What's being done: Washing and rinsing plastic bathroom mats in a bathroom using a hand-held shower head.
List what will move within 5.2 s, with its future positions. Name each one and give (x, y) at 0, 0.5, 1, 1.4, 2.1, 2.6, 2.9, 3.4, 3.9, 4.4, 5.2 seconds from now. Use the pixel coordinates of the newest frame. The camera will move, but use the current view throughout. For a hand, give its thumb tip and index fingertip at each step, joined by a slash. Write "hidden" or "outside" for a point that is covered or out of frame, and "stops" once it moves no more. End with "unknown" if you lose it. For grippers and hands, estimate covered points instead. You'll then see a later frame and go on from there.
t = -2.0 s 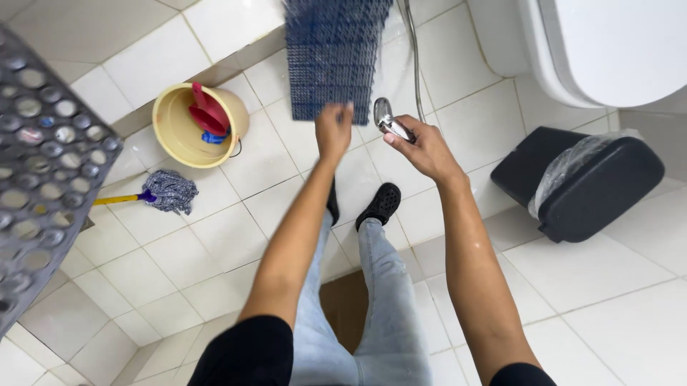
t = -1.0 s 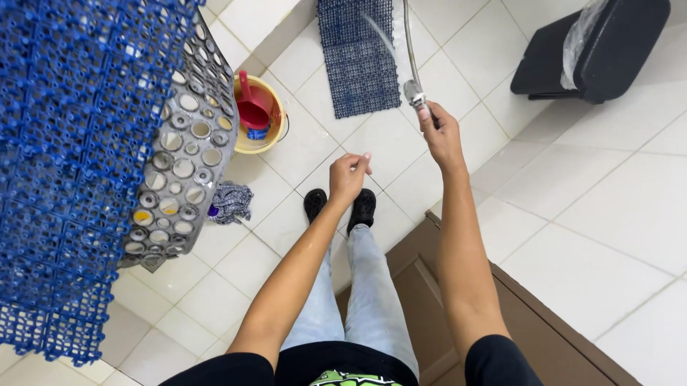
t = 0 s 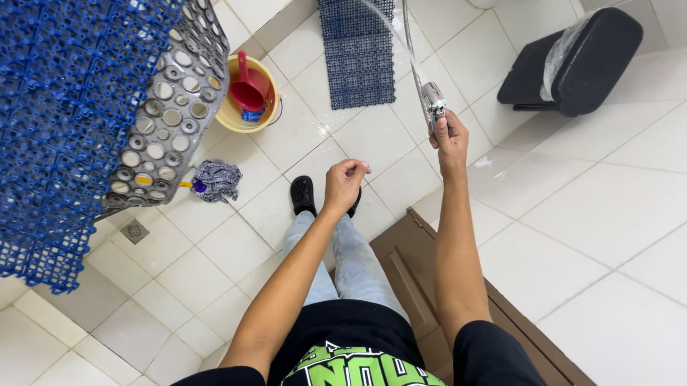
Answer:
chrome hand-held shower head: (434, 103) (451, 102) (450, 106) (446, 111) (441, 113) (435, 118) (423, 121) (411, 104) (411, 103) (424, 96) (423, 123)
left hand: (364, 163)/(368, 171) (388, 164)/(389, 173) (384, 169)/(386, 178) (383, 172)/(385, 181) (370, 173)/(373, 183) (380, 180)/(381, 187) (364, 179)/(363, 186) (331, 85)/(321, 86) (330, 90)/(326, 89) (322, 129)/(320, 128) (367, 208)/(364, 207)
right hand: (441, 117)/(430, 112) (460, 119)/(444, 114) (460, 120)/(445, 115) (458, 122)/(443, 116) (453, 125)/(438, 119) (446, 129)/(436, 123) (434, 131)/(427, 130) (420, 112)/(417, 122) (414, 110)/(418, 110) (428, 104)/(432, 107) (427, 128)/(434, 135)

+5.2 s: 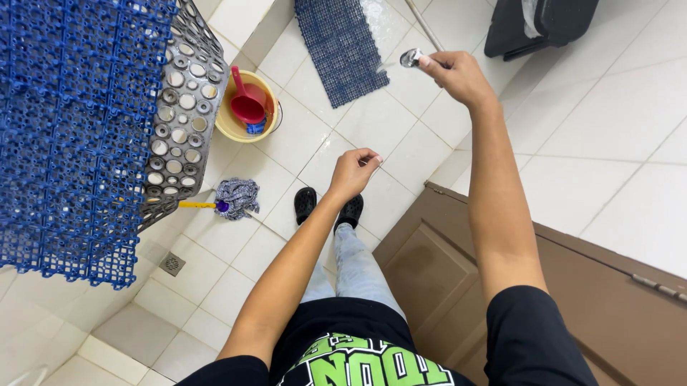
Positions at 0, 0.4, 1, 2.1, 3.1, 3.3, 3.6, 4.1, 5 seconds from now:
chrome hand-held shower head: (414, 59) (412, 59) (389, 75) (408, 20) (420, 23) (431, 17) (434, 22) stops
left hand: (382, 159)/(379, 161) (394, 163)/(392, 164) (385, 168)/(385, 169) (377, 168)/(376, 170) stops
right hand: (419, 59)/(428, 70) (422, 57)/(424, 77) (395, 72)/(401, 86) (421, 24)/(413, 43) (432, 28)/(421, 46) (442, 24)/(432, 39) (446, 27)/(437, 33) (440, 29)/(432, 38) (439, 28)/(431, 35)

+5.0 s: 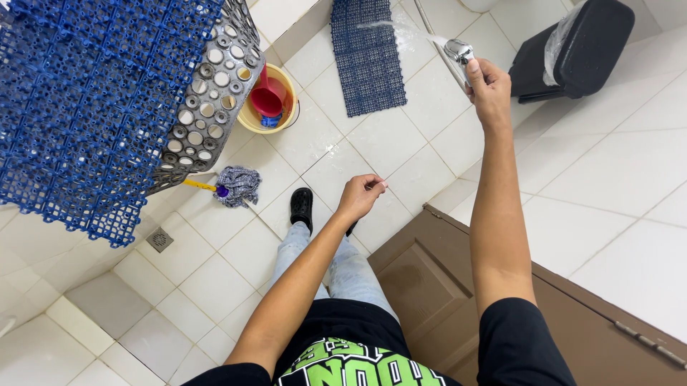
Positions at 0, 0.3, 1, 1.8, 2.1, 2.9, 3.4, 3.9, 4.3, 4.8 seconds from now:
chrome hand-held shower head: (460, 54) (450, 65) (446, 81) (445, 56) (458, 57) hidden hidden (419, 87) (413, 82) (416, 101)
dark blue plastic grid mat: (367, 50) (367, 50) (367, 50) (367, 50) (367, 50) (369, 79) (352, 67) (367, 92) stops
left hand: (385, 185)/(385, 188) (386, 182)/(386, 185) (395, 180)/(394, 183) (401, 162)/(400, 166) (378, 133)/(379, 137) (363, 108)/(356, 113) (384, 97)/(381, 92) (364, 157)/(357, 146) (318, 188)/(311, 182) (341, 197)/(337, 190)
right hand: (469, 59)/(460, 65) (461, 66)/(458, 75) (453, 83)/(457, 99) (454, 61)/(447, 64) (463, 66)/(454, 67) (544, 164)/(529, 161) (578, 123)/(556, 121) (420, 96)/(425, 89) (420, 91)/(416, 90) (422, 112)/(421, 109)

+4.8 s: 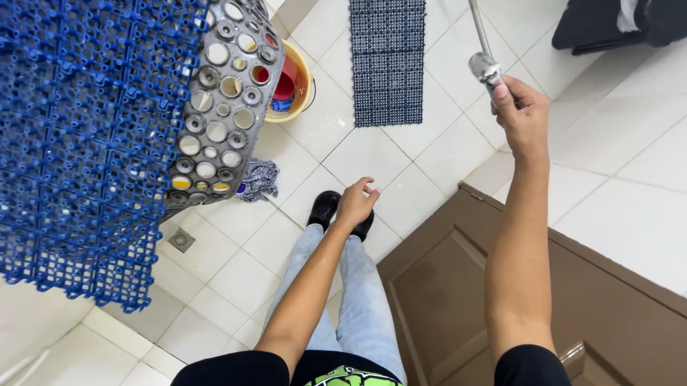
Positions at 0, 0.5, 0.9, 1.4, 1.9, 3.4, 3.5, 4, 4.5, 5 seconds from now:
chrome hand-held shower head: (486, 70) (473, 82) (463, 92) (454, 96) (458, 103) (435, 116) (429, 119) (418, 127) (427, 128) (429, 94)
left hand: (379, 191)/(372, 181) (355, 200)/(348, 190) (347, 207)/(341, 198) (350, 210)/(343, 201) (351, 213)/(344, 203) (353, 214)/(347, 205) (353, 214)/(347, 204) (352, 214)/(346, 205) (344, 212)/(338, 202) (338, 184)/(332, 179)
right hand: (497, 85)/(490, 79) (483, 90)/(479, 95) (474, 97)/(471, 103) (463, 105)/(462, 114) (465, 109)/(466, 109) (440, 125)/(452, 124) (435, 124)/(445, 123) (421, 134)/(433, 127) (423, 134)/(440, 129) (429, 107)/(437, 99)

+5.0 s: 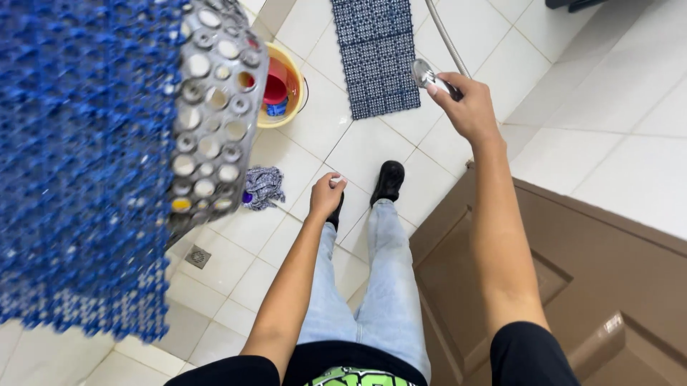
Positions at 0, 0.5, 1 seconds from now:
chrome hand-held shower head: (428, 77) (440, 90) (457, 74)
left hand: (346, 182)/(339, 178) (362, 121)/(342, 124) (368, 107)/(359, 106)
right hand: (430, 91)/(437, 81) (440, 99)/(445, 92) (456, 85)/(460, 79)

